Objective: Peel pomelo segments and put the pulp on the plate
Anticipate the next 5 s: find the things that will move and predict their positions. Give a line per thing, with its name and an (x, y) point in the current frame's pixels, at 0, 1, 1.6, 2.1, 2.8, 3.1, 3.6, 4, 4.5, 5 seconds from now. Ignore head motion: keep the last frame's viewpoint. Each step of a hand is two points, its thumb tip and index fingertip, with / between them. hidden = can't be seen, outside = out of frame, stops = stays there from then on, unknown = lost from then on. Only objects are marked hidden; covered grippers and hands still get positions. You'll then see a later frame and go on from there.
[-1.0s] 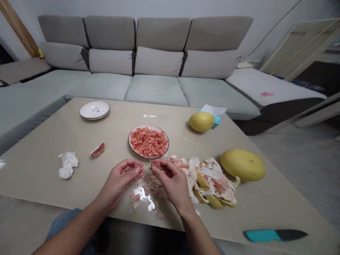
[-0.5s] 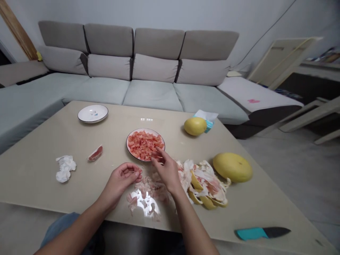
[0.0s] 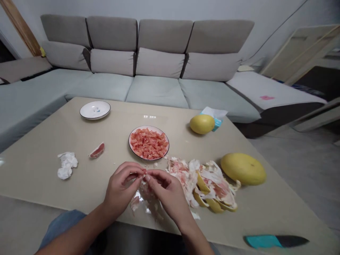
small piece of pink pomelo pulp: (144, 174) (141, 173) (145, 176) (146, 180) (136, 175) (132, 164) (136, 155) (151, 140) hidden hidden
left hand: (142, 176)/(145, 175) (139, 170)/(139, 166) (145, 174)/(143, 173) (147, 179)/(145, 177) (137, 177)/(141, 177) (136, 163)/(135, 162) (140, 155)/(139, 153) (151, 143)/(155, 140) (161, 140)/(163, 139) (160, 129)/(159, 125)
right hand: (145, 175)/(143, 174) (149, 176)/(146, 179) (145, 179)/(146, 169) (144, 179)/(146, 179) (155, 169)/(153, 170) (153, 144)/(151, 137) (149, 172)/(140, 169) (142, 191)/(132, 186) (140, 198)/(134, 189) (138, 198)/(132, 188)

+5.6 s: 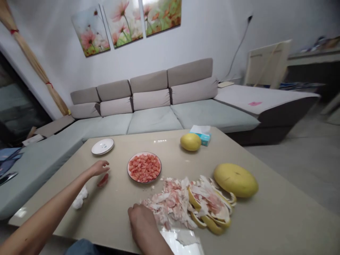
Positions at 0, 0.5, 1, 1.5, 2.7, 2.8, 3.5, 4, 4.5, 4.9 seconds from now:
pomelo segment with white membrane: (103, 180) (106, 180) (130, 191) (122, 199) (124, 209) (119, 201) (122, 204) (124, 207) (127, 207) (125, 211)
left hand: (110, 167)/(111, 164) (112, 183)/(111, 181) (127, 188)/(130, 184) (118, 185)/(127, 183) (124, 188)/(130, 195) (120, 186)/(126, 190) (121, 188)/(128, 192) (123, 193)/(130, 194) (126, 199)/(132, 197) (125, 193)/(133, 198)
right hand: (137, 220)/(131, 217) (138, 210)/(134, 209) (137, 192)/(135, 189) (130, 202)/(127, 210) (132, 204)/(132, 208) (133, 205)/(132, 209) (131, 199)/(128, 200) (130, 201)/(127, 203) (133, 205)/(131, 209) (130, 203)/(132, 207)

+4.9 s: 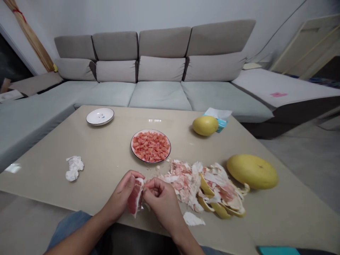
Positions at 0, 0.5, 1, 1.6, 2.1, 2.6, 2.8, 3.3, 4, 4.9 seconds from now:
pomelo segment with white membrane: (136, 196) (126, 182) (131, 187) (137, 192) (139, 189) (136, 187) (136, 182) (137, 178) (139, 182) (140, 185)
left hand: (135, 175)/(143, 180) (126, 164)/(134, 168) (131, 168)/(138, 172) (137, 174)/(143, 177) (144, 185)/(147, 178) (137, 177)/(142, 173) (135, 174)/(139, 168) (135, 175)/(137, 164) (141, 184)/(140, 169) (142, 183)/(142, 170)
right hand: (142, 188)/(143, 192) (142, 193)/(145, 203) (143, 183)/(138, 181) (145, 188)/(141, 192) (143, 181)/(142, 186) (159, 178)/(161, 189) (151, 183)/(154, 192) (148, 183)/(149, 190) (146, 184)/(141, 185) (145, 188)/(144, 191)

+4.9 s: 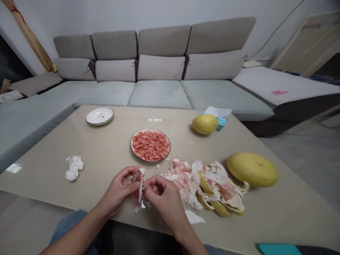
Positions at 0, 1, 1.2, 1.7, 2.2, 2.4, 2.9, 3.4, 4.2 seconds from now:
pomelo segment with white membrane: (139, 183) (139, 181) (139, 181) (137, 178) (140, 175) (139, 177) (136, 178) (139, 182) (140, 184)
left hand: (141, 181)/(141, 169) (141, 182)/(141, 168) (142, 184)/(141, 169) (135, 173)/(137, 165) (137, 179)/(139, 161) (136, 176)/(136, 160) (134, 182)/(141, 165) (139, 191)/(142, 170) (139, 196)/(145, 172)
right hand: (145, 187)/(143, 190) (146, 182)/(140, 182) (148, 184)/(143, 188) (152, 178)/(149, 185) (141, 185)/(142, 168) (143, 186)/(144, 172) (138, 190)/(137, 174) (141, 194)/(138, 172) (142, 193)/(139, 177)

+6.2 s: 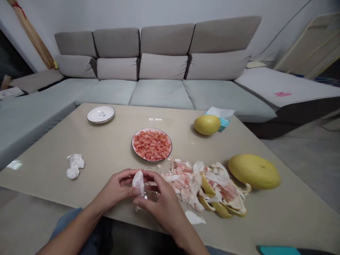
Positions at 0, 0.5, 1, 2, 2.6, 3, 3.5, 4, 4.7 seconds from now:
left hand: (139, 190)/(143, 172) (140, 189)/(145, 173) (142, 191)/(147, 174) (139, 185)/(144, 171) (138, 188)/(145, 175) (140, 185)/(144, 173) (143, 183)/(146, 176) (140, 181)/(143, 174) (142, 185)/(144, 179)
right hand: (137, 196)/(139, 173) (140, 194)/(139, 176) (143, 194)/(140, 177) (140, 193)/(141, 174) (144, 193)/(139, 179) (145, 187)/(139, 177) (146, 188)/(142, 176) (151, 185)/(144, 181) (148, 184)/(146, 170)

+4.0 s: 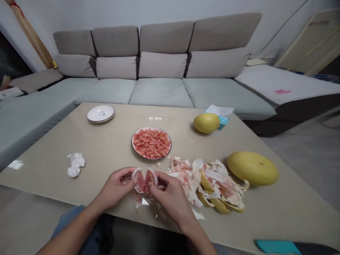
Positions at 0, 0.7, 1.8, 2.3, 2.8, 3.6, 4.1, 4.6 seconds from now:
pomelo segment with white membrane: (144, 181) (144, 179) (142, 179) (145, 181) (143, 179) (140, 172) (138, 175) (135, 178)
left hand: (140, 179)/(143, 171) (141, 182)/(144, 176) (138, 184)/(140, 180) (141, 188)/(143, 186) (141, 180)/(140, 168) (134, 170)/(137, 167) (139, 176)/(140, 169) (140, 174)/(142, 174)
right hand: (150, 182)/(144, 179) (148, 182)/(146, 167) (144, 179)/(144, 165) (150, 177)/(145, 170) (147, 176)/(145, 166) (150, 171)/(147, 169) (145, 174)/(143, 172) (143, 180)/(144, 182)

